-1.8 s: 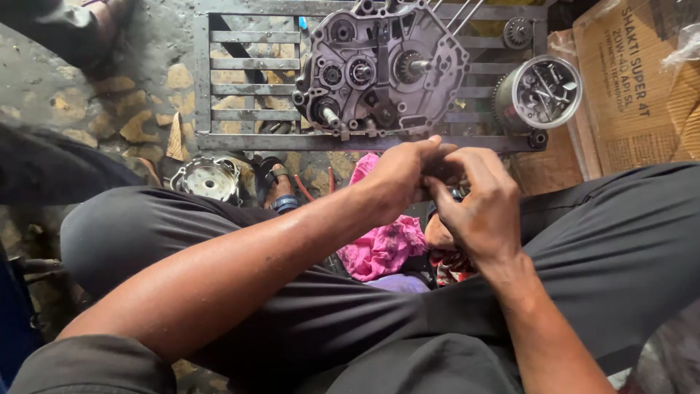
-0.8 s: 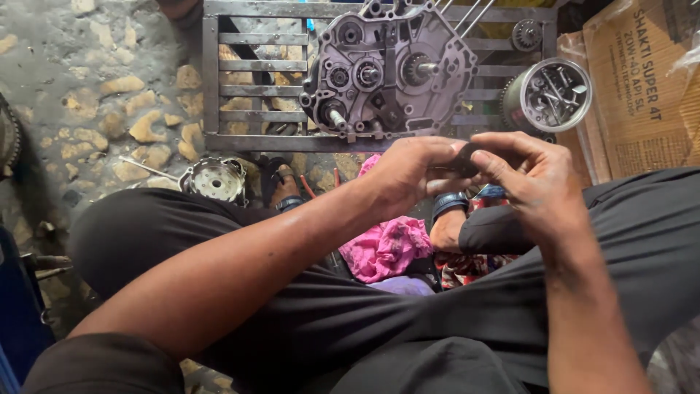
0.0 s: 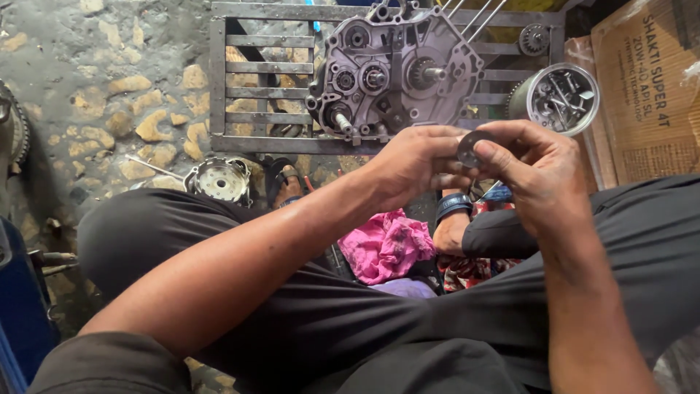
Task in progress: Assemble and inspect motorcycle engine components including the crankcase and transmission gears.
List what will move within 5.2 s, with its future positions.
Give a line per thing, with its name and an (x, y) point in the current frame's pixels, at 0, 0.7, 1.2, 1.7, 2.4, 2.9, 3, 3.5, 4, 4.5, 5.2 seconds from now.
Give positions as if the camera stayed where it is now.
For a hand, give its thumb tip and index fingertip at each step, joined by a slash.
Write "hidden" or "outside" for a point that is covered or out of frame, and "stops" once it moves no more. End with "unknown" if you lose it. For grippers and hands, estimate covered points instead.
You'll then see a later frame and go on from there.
pink cloth rag: (386, 244) (386, 244) (386, 244) (386, 244) (386, 244) (386, 244) (386, 244) (382, 235) (454, 105) (387, 122) (403, 52)
round metal plate with holes: (476, 149) (526, 135) hidden hidden hidden hidden hidden (391, 67) hidden hidden hidden
left hand: (463, 138)/(477, 140) (466, 155)/(469, 157) (449, 149)/(463, 132) (456, 148)/(462, 139) (474, 147)/(486, 145) (487, 146)/(481, 144) (498, 151)/(468, 159) (397, 18)/(408, 9) outside outside outside
right hand: (483, 146)/(481, 133) (546, 131)/(539, 124) (497, 143)/(503, 133) (484, 157)/(482, 147) (481, 164)/(486, 156) (470, 192)/(473, 177) (487, 169)/(497, 158) (395, 244)/(397, 237) (477, 94)/(482, 73) (410, 71)/(412, 67) (426, 36)/(434, 8)

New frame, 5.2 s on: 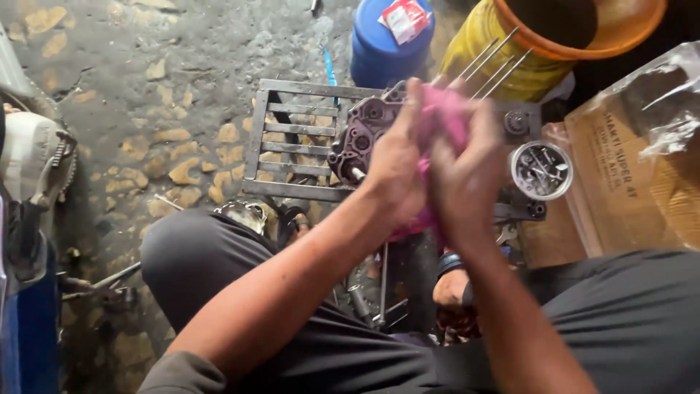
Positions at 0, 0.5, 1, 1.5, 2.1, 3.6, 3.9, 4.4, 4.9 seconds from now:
pink cloth rag: (436, 148) (470, 176) (442, 227) (449, 234) (436, 231) (448, 223) (448, 192) (440, 198) (444, 225)
round metal plate with holes: hidden hidden hidden hidden hidden hidden hidden (449, 167) (454, 191)
left hand: (412, 87)/(449, 88) (442, 112)/(452, 78) (471, 122)/(507, 156) (489, 144)/(502, 169) (494, 146)/(481, 151) (456, 154)/(450, 156) (453, 160)/(453, 151) (457, 149)/(463, 138) (462, 173)/(464, 167)
right hand: (444, 129)/(451, 111) (452, 166)/(469, 131) (456, 180)/(446, 178) (460, 179)/(453, 175) (452, 195)/(453, 178) (464, 169)/(448, 164) (464, 174)/(463, 154) (456, 177)/(452, 155) (504, 159)/(467, 163)

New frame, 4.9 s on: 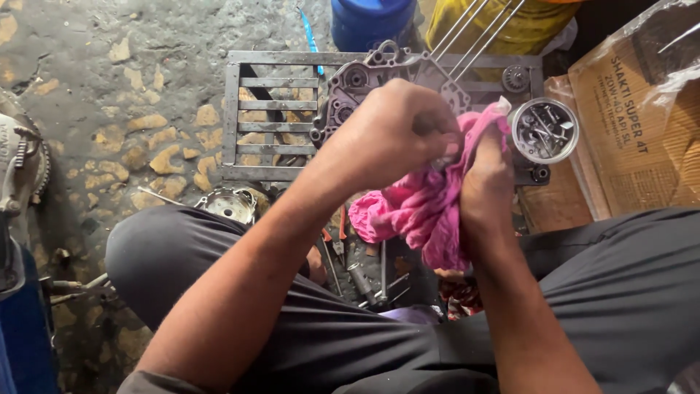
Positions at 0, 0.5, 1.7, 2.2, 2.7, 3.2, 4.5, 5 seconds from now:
pink cloth rag: (432, 199) (420, 289) (398, 254) stops
round metal plate with holes: (442, 160) (369, 73) (436, 68) (358, 60) (349, 85) stops
left hand: (450, 138)/(452, 131) (360, 66)/(364, 56) unknown
right hand: (500, 118)/(457, 125) (419, 275)/(409, 258) (451, 73)/(460, 51) (367, 67)/(366, 56) (369, 82)/(368, 76) stops

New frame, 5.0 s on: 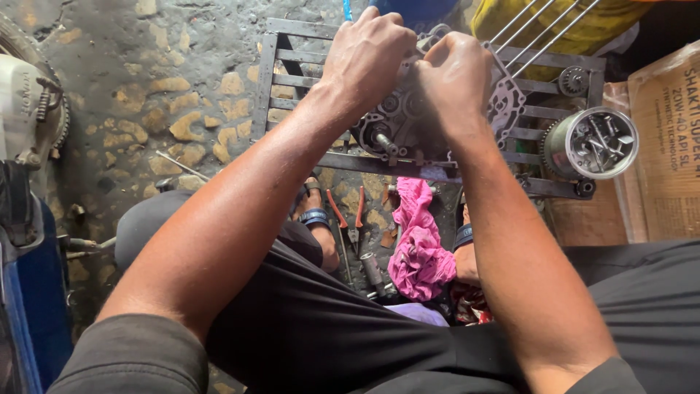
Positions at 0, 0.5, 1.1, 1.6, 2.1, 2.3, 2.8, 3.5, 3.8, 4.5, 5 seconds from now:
pink cloth rag: (419, 247) (419, 247) (419, 247) (419, 247) (418, 249) (447, 247) (498, 112) (482, 111) (497, 100) (481, 130) (472, 117)
round metal plate with holes: (409, 66) (412, 67) (416, 61) (420, 55) stops
left hand: (411, 65)/(410, 54) (408, 66)/(412, 52) (478, 103)/(482, 83) (520, 140)/(523, 161) (511, 79)/(522, 120) (513, 70)/(540, 118) (483, 36)/(514, 57) (473, 25)/(505, 30) (486, 41)/(513, 18) outside/(566, 14) (482, 18)/(541, 8)
right hand: (422, 64)/(430, 60) (442, 55)/(450, 55) (526, 182)/(535, 160) (530, 168)/(523, 177) (416, 254)/(422, 248) (467, 255)/(463, 248) (500, 86)/(504, 65) (504, 60)/(511, 54) (506, 64)/(520, 47) (501, 102)/(506, 96) (486, 95)/(490, 74)

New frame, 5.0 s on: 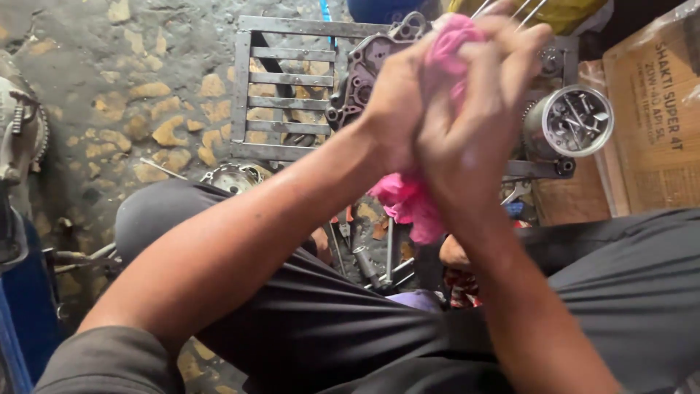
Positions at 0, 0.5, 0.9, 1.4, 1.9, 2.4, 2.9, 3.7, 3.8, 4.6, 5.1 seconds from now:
pink cloth rag: (432, 120) (453, 151) (444, 172) (454, 124) (429, 181) (414, 174) (390, 244) stops
left hand: (439, 18)/(499, 3) (468, 27)/(513, 26) (433, 28)/(478, 32) (440, 23)/(498, 25) (431, 55)/(456, 51) (449, 61)/(483, 65) (433, 36)/(461, 41) (420, 23)/(417, 19) (414, 15)/(413, 20) (393, 16)/(395, 26) (377, 46)/(376, 44)
right hand: (445, 96)/(445, 76) (481, 66)/(489, 55) (479, 111)/(471, 79) (463, 65)/(470, 62) (439, 109)/(440, 98) (435, 134)/(429, 109) (439, 191)/(436, 178) (417, 9)/outside (421, 12)/outside (425, 99)/(432, 87) (402, 234)/(409, 230)

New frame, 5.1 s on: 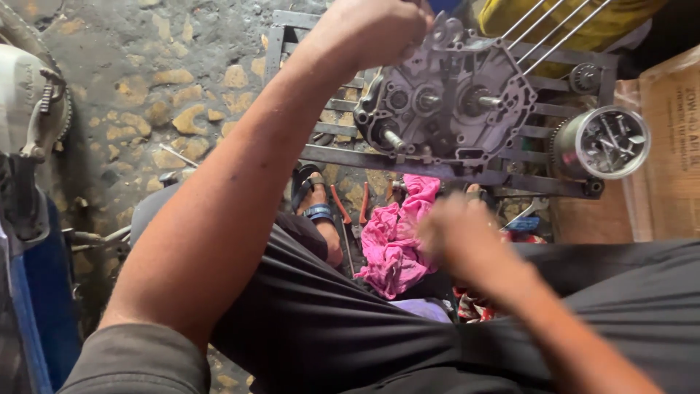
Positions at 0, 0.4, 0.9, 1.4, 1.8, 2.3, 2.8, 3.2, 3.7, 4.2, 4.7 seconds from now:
pink cloth rag: (396, 241) (396, 241) (396, 241) (396, 241) (396, 241) (396, 241) (396, 241) (412, 242) (422, 291) (552, 350) (571, 354)
left hand: (415, 41)/(413, 40) (417, 49)/(410, 49) (406, 50)/(403, 57) (404, 54)/(395, 33) (403, 50)/(394, 33) (403, 50)/(400, 33) (490, 76)/(470, 52) (511, 82)/(495, 60) (532, 254)/(521, 209) outside/(657, 383) (465, 128)/(463, 128)
right hand: (422, 232)/(429, 229) (449, 71)/(457, 49) (427, 74)/(434, 51) (426, 74)/(433, 63) (431, 70)/(432, 58) (453, 57)/(456, 45) (507, 185)/(517, 172) (431, 216)/(435, 215) (443, 278)/(439, 272) (693, 311)/(685, 291) (604, 199)/(605, 176)

